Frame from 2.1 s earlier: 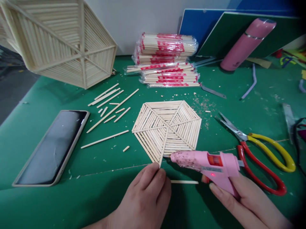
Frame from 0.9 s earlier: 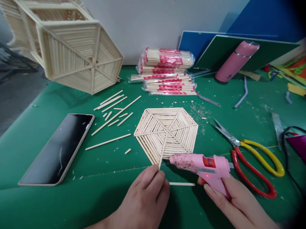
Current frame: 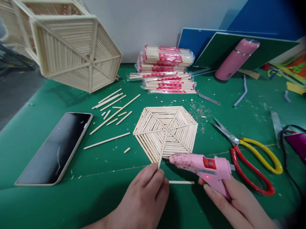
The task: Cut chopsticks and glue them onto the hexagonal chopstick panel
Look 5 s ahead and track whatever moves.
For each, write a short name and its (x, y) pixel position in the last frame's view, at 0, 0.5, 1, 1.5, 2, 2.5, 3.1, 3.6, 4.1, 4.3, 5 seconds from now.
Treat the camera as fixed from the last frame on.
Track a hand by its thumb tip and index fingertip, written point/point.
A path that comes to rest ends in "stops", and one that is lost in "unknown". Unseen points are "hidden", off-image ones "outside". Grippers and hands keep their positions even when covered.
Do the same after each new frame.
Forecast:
pink hot glue gun: (207, 167) (211, 167) (217, 168) (221, 169) (227, 170) (233, 171) (219, 168) (232, 170) (238, 172) (240, 172) (245, 173)
left hand: (165, 192)/(168, 184) (164, 191)/(168, 183) (164, 194)/(169, 183) (165, 193)/(168, 182) (163, 192)/(169, 181) (164, 194)/(168, 181) (163, 194)/(168, 180) (163, 195)/(168, 181) (163, 197)/(168, 181) (164, 200)/(168, 181) (166, 204)/(168, 181)
right hand: (207, 189)/(201, 175) (210, 188)/(204, 176) (217, 190)/(209, 174) (221, 192)/(214, 182) (228, 195)/(221, 185) (233, 196)/(225, 182) (223, 192)/(214, 177) (234, 193)/(226, 183) (237, 195)/(231, 186) (238, 197)/(234, 192) (245, 198)/(237, 184)

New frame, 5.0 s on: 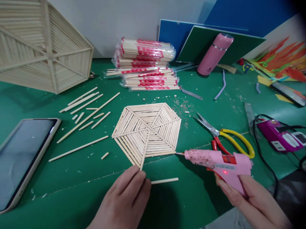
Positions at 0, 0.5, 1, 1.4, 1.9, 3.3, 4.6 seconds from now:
pink hot glue gun: (224, 163) (222, 164) (221, 160) (249, 127) hidden (235, 124) (235, 124)
cut wooden chopstick piece: (160, 181) (160, 181) (160, 181) (160, 181) (160, 181) (154, 157) (161, 156)
left hand: (148, 209)/(152, 183) (148, 208)/(152, 183) (143, 199)/(152, 183) (145, 193)/(152, 184) (147, 189)/(152, 190) (138, 164)/(144, 159) (141, 170)/(149, 161)
right hand: (223, 187)/(217, 175) (222, 189)/(216, 179) (221, 181)/(213, 177) (243, 144)/(243, 144) unknown

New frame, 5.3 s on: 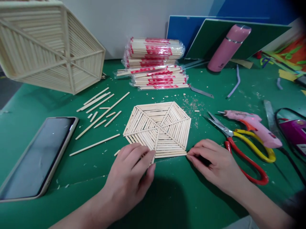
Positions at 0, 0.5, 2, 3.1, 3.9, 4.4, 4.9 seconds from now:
left hand: (151, 165)/(158, 156) (153, 162)/(157, 161) (154, 164)/(159, 160) (152, 166)/(158, 160) (139, 156)/(142, 153) (147, 167)/(154, 158) (148, 165)/(155, 157)
right hand: (192, 157)/(189, 158) (192, 157)/(188, 158) (192, 155)/(190, 158) (196, 164)/(187, 160) stops

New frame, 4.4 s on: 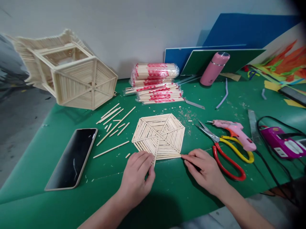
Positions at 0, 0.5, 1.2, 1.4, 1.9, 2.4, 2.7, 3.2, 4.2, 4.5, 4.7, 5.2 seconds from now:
left hand: (151, 165)/(156, 158) (151, 164)/(157, 158) (152, 164)/(157, 160) (157, 164)/(161, 160) (155, 160)/(159, 153) (152, 168)/(158, 158) (152, 168)/(158, 157) (149, 169)/(151, 155) (157, 163)/(159, 158) (156, 159)/(160, 159) stops
right hand: (188, 162)/(181, 158) (188, 162)/(181, 159) (199, 157)/(197, 151) (219, 154)/(221, 147) (233, 155)/(234, 146) (229, 153)/(229, 145) (229, 154)/(230, 146) (225, 156)/(224, 146) (188, 150)/(187, 138) (183, 156)/(179, 152) (183, 155)/(179, 153) (183, 155)/(180, 156)

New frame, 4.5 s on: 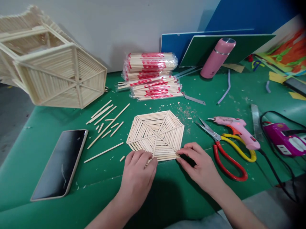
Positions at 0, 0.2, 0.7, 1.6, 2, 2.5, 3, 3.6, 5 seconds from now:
long wooden chopstick: (104, 153) (104, 153) (104, 153) (104, 153) (104, 153) (104, 153) (131, 166) (158, 167) (168, 184)
left hand: (153, 163)/(157, 162) (153, 163)/(157, 161) (154, 161)/(157, 163) (154, 163)/(158, 161) (150, 162)/(153, 159) (104, 155)/(105, 154) (126, 173)/(133, 166) (144, 170)/(147, 168) (164, 185)/(162, 198)
right hand: (181, 159)/(177, 154) (182, 158)/(178, 155) (181, 157)/(179, 157) (183, 159)/(180, 157) (184, 160)/(182, 158) (187, 159)/(184, 157) (190, 159)/(185, 153) (179, 170)/(174, 168) (184, 185)/(177, 183)

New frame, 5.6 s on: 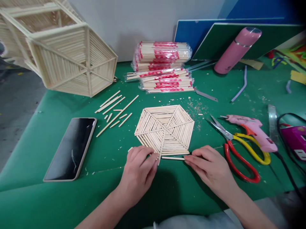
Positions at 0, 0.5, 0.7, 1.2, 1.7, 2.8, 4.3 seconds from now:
long wooden chopstick: (168, 158) (167, 156) (168, 156) (172, 155) (175, 153) (178, 153) (182, 153)
left hand: (155, 161)/(160, 157) (155, 162)/(161, 158) (156, 161)/(162, 156) (168, 157)/(169, 160) (168, 157)/(169, 159) (179, 159)/(182, 158) (184, 155)/(185, 159)
right hand: (190, 162)/(184, 160) (189, 160)/(183, 158) (188, 159)/(184, 157) (187, 158)/(184, 152) (197, 157)/(193, 153) (194, 155)/(191, 153) (197, 155)/(192, 154)

